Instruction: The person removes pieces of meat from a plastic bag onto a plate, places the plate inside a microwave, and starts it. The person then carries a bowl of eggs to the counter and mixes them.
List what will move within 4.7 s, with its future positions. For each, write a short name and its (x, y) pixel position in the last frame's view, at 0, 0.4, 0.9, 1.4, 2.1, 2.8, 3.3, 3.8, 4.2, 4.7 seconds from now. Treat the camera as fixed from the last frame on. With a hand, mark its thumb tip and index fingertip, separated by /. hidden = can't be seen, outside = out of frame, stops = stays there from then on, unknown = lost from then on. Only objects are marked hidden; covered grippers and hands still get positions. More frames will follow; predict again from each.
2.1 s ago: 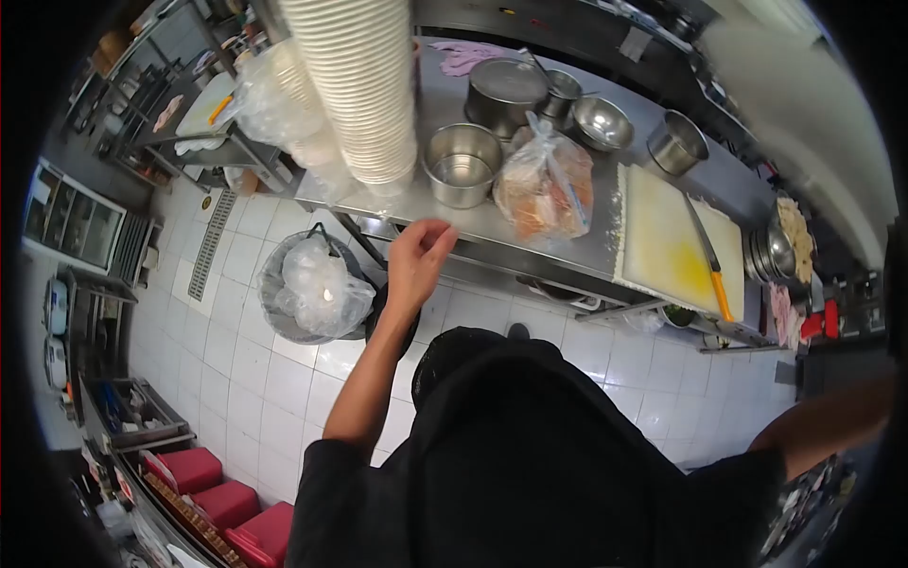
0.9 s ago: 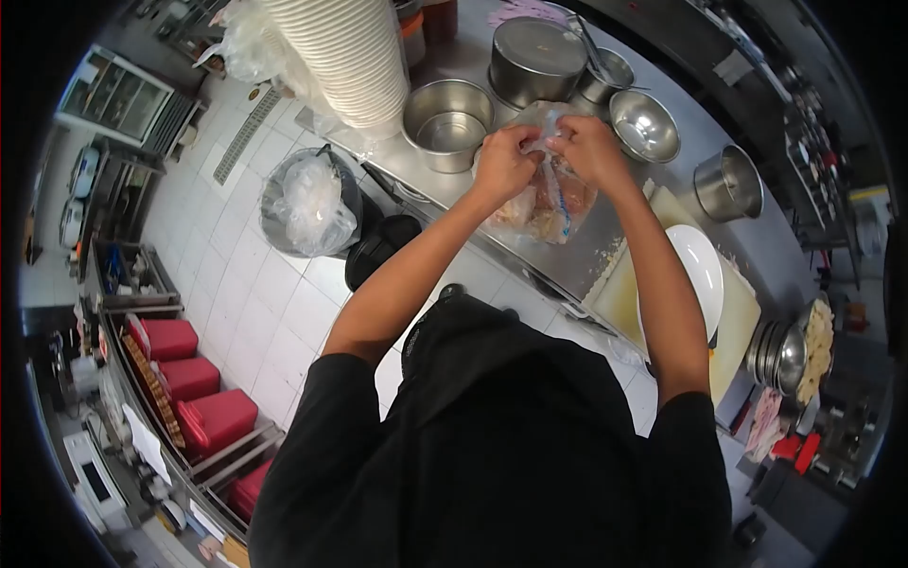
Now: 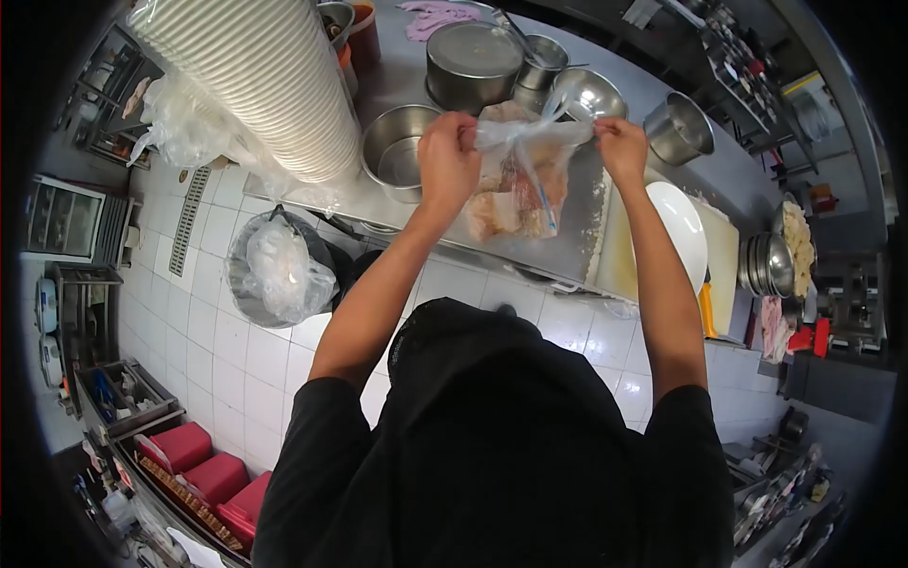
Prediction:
clear plastic bag: (519, 177) (515, 173) (532, 193) (518, 191) (531, 193) (520, 198) (519, 198) (522, 174) (528, 182) (522, 173)
left hand: (464, 132)/(466, 123) (509, 178)/(498, 142) (512, 182)/(513, 168) (444, 290)/(442, 261) (486, 291)/(494, 285) (483, 262)/(473, 235) (483, 273)/(474, 271) (509, 189)/(454, 149) (495, 166)/(445, 132) (496, 179)/(479, 169)
right hand: (599, 127)/(597, 120) (538, 145)/(536, 117) (539, 124)/(521, 102) (567, 138)/(554, 121) (629, 221)/(622, 221) (578, 233)/(555, 216) (578, 237)/(574, 232) (550, 115)/(551, 88) (553, 169)/(544, 159) (520, 199)/(516, 167)

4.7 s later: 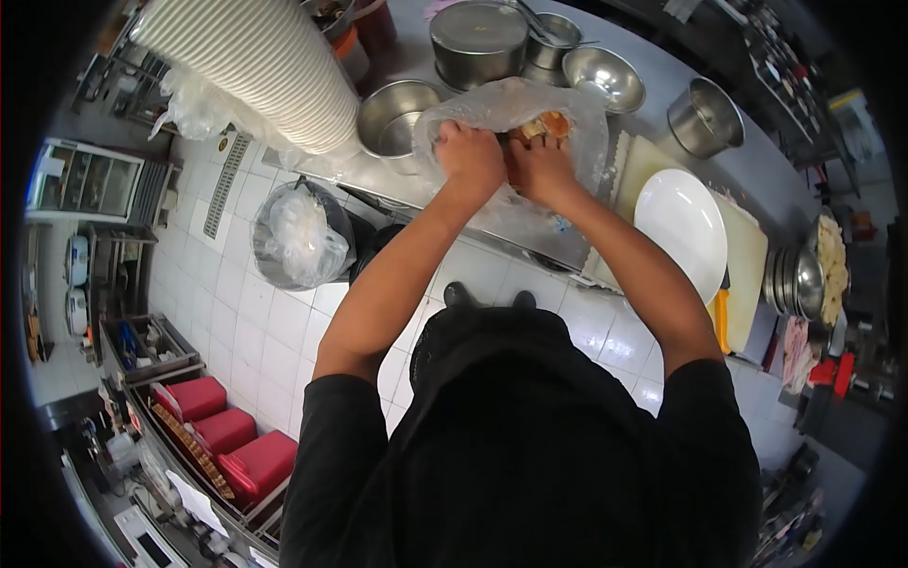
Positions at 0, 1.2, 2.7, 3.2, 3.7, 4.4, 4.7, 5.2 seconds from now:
pork belly piece with orange skin: (542, 131) (698, 233) (704, 238) stops
pork belly piece with orange skin: hidden (645, 178) (682, 209) stops
thick pork belly block: hidden hidden (502, 122) (528, 124) (534, 119) (500, 103) (486, 96) (612, 234)
thick pork belly block: hidden hidden hidden hidden hidden (551, 131) (544, 147) (686, 288)
left hand: (493, 157)/(478, 146) (635, 200)/(650, 155) (488, 129)/(494, 92) (525, 148)/(515, 118) (533, 137)/(518, 121) (489, 84)/(503, 92) (470, 67)/(492, 84) (626, 222)/(621, 202)
right hand: (520, 179)/(517, 146) (691, 225)/(719, 231) (519, 128)/(520, 96) (545, 142)/(546, 117) (556, 132)/(563, 123) (534, 119)/(540, 107) (538, 119)/(535, 125) (699, 295)/(705, 278)

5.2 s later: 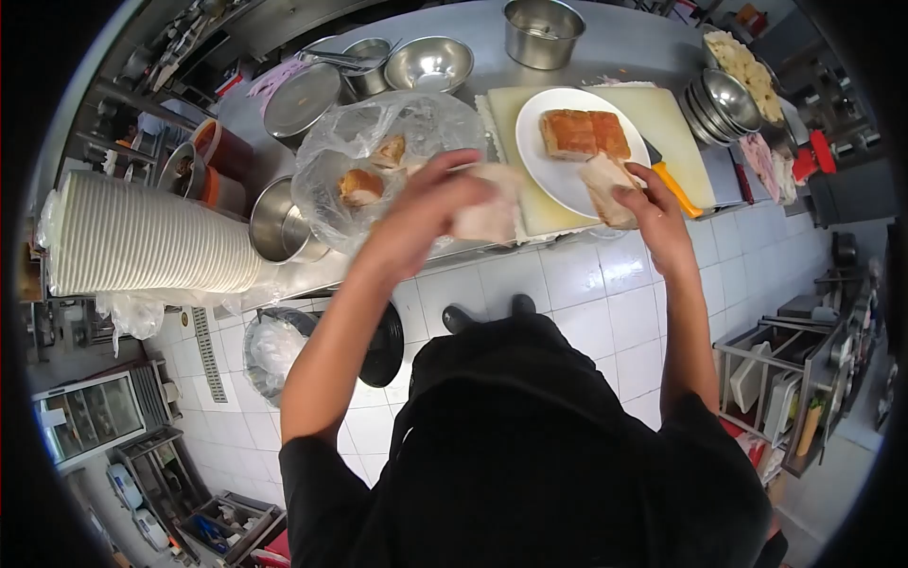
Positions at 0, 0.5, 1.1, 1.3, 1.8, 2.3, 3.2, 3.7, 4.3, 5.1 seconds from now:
clear plastic bag: (386, 168) (386, 168) (396, 179) (402, 179) (411, 189) (408, 192) (408, 196) (408, 196) (414, 193) (393, 192)
thick pork belly block: (487, 202) (586, 172) stops
thick pork belly block: (611, 190) (630, 174) stops
small pork belly piece: hidden hidden (419, 179) (418, 182) (476, 168) (547, 157) (545, 143) stops
golden-skinned pork belly block: hidden hidden hidden (387, 234) (407, 234) (402, 233) (356, 197) (594, 169) (646, 129) (607, 112)
left hand: (483, 185)/(483, 166) (588, 200)/(588, 152) (396, 218)/(387, 209) (421, 258)/(417, 256) (408, 246)/(388, 203) (409, 246)/(388, 209) (349, 189)/(354, 181) (581, 156)/(575, 171) (395, 204)/(398, 190) (379, 169)/(355, 154)
right hand: (620, 189)/(622, 169) (628, 192)/(638, 168) (508, 163)/(497, 145) (413, 167)/(411, 158) (416, 184)/(415, 171) (549, 154)/(548, 130) (524, 157)/(519, 134) (590, 189)/(600, 145) (665, 110)/(645, 112) (598, 97)/(619, 94)

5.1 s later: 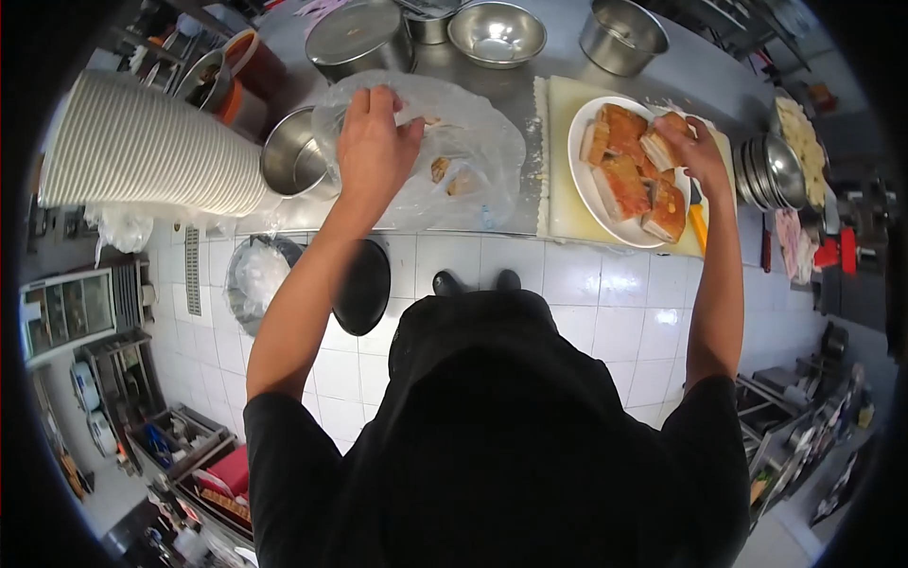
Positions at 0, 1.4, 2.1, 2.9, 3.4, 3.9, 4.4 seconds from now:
layered pork belly chunk: hidden hidden (435, 141) (671, 183) stops
browned pork belly chunk: hidden (403, 149) (382, 135) (637, 132) (625, 138) stops
left hand: (419, 126)/(397, 104) (398, 162)/(397, 136) (387, 133)/(368, 125) (632, 107)/(619, 111) (615, 118)/(596, 102) (458, 253)/(462, 229) (425, 240)/(428, 226)
right hand: (665, 124)/(683, 127) (434, 108)/(440, 90) (438, 149)/(445, 128) (692, 175)/(685, 179) (697, 183)/(700, 181) (461, 169)/(453, 156) (440, 190)/(442, 149)

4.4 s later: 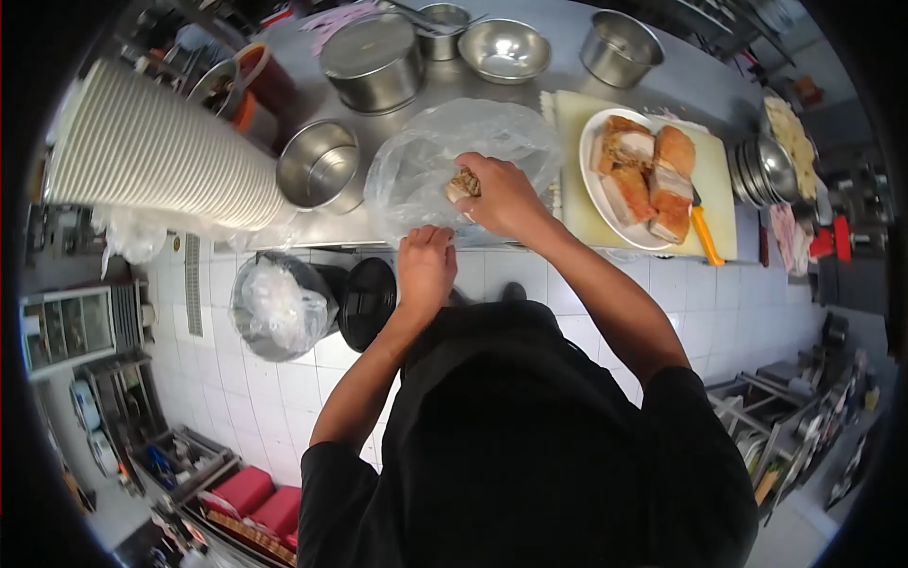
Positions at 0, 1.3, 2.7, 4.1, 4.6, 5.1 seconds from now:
white plate: (636, 179) (636, 179) (636, 179) (641, 182) (609, 237) (380, 474)
clear plastic bag: (457, 168) (496, 176) (280, 361) (289, 313) stops
pork belly piece with orange skin: (626, 129) (626, 129) hidden (629, 128) (582, 146) hidden
thick pork belly block: (626, 196) (626, 196) hidden (624, 204) (590, 273) (397, 473)
thick pork belly block: (670, 220) (670, 220) (670, 220) (667, 221) (657, 282) (439, 484)
small pork belly piece: (603, 156) (603, 156) hidden (605, 157) (549, 220) (346, 460)
golden-skinned pork belly block: (674, 151) (674, 151) (674, 151) (677, 152) (658, 178) (356, 456)
layered pork belly chunk: (671, 190) (671, 190) hidden (666, 190) (648, 237) (399, 470)
browned pork belly chunk: (631, 148) (631, 148) hidden (633, 146) (584, 191) (328, 456)
pale pork belly chunk: (464, 187) (638, 186) hidden (633, 186) (594, 248) (376, 470)
left hand: (448, 250)/(450, 236) (601, 219)/(582, 195) (282, 378)/(271, 372) (613, 213)/(604, 191) (566, 304)/(560, 260) (384, 520)/(368, 494)
right hand: (465, 200)/(466, 160) (694, 225)/(687, 217) (303, 395)/(285, 377) (681, 215)/(671, 190) (679, 261)/(662, 218) (464, 439)/(431, 425)

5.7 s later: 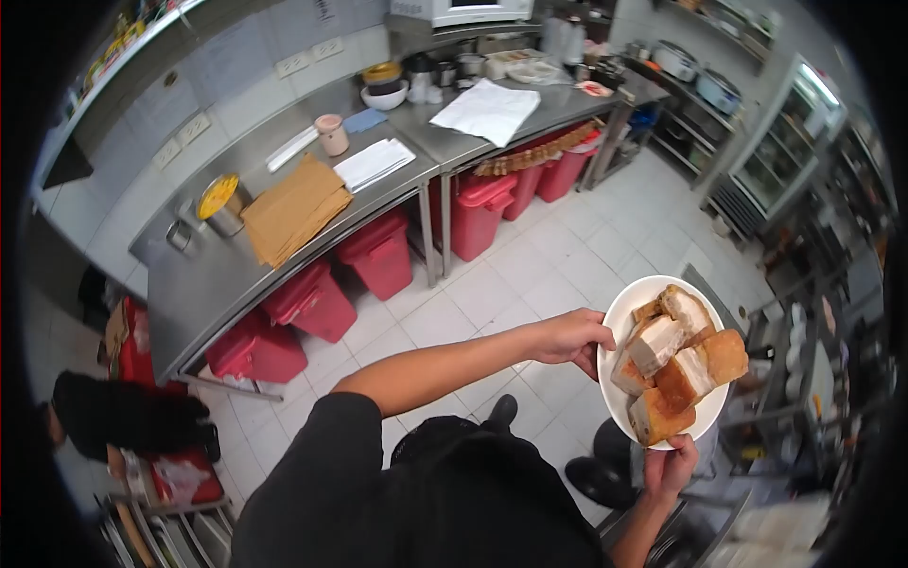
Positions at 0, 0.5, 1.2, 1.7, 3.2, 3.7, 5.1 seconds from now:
white plate: (663, 362) (613, 165) (579, 77) (576, 51) (580, 36) (525, 15) (460, 6)
thick pork belly block: (631, 372) (601, 193) (570, 107) (567, 78) (565, 59) (510, 22) hidden
thick pork belly block: (660, 416) (628, 190) (590, 83) (592, 58) (594, 46) (535, 22) (470, 6)
golden-skinned pork belly block: (724, 356) (650, 139) (597, 57) (588, 34) (588, 19) outside outside
layered pork belly chunk: (685, 378) (641, 178) (596, 97) (582, 66) (573, 46) (523, 8) outside
browned pork belly chunk: (685, 311) (615, 138) (578, 75) (561, 50) (552, 31) outside hidden
pale pork belly chunk: (655, 344) (608, 164) (569, 91) (561, 65) (553, 45) (502, 6) outside
white microwave door: (480, 6) (480, 6) (480, 6) outside (452, 36) (406, 59) (399, 74)
left hand: (616, 343)/(627, 340) (546, 127)/(573, 165) (527, 23)/(516, 4) (513, 23)/(508, 5) outside outside (496, 3)/outside
right hand: (674, 439)/(679, 399) (654, 220)/(644, 199) (612, 115)/(604, 109) (604, 77)/(592, 74) (600, 57)/(584, 52) (551, 24)/(534, 21) (481, 6)/(468, 8)

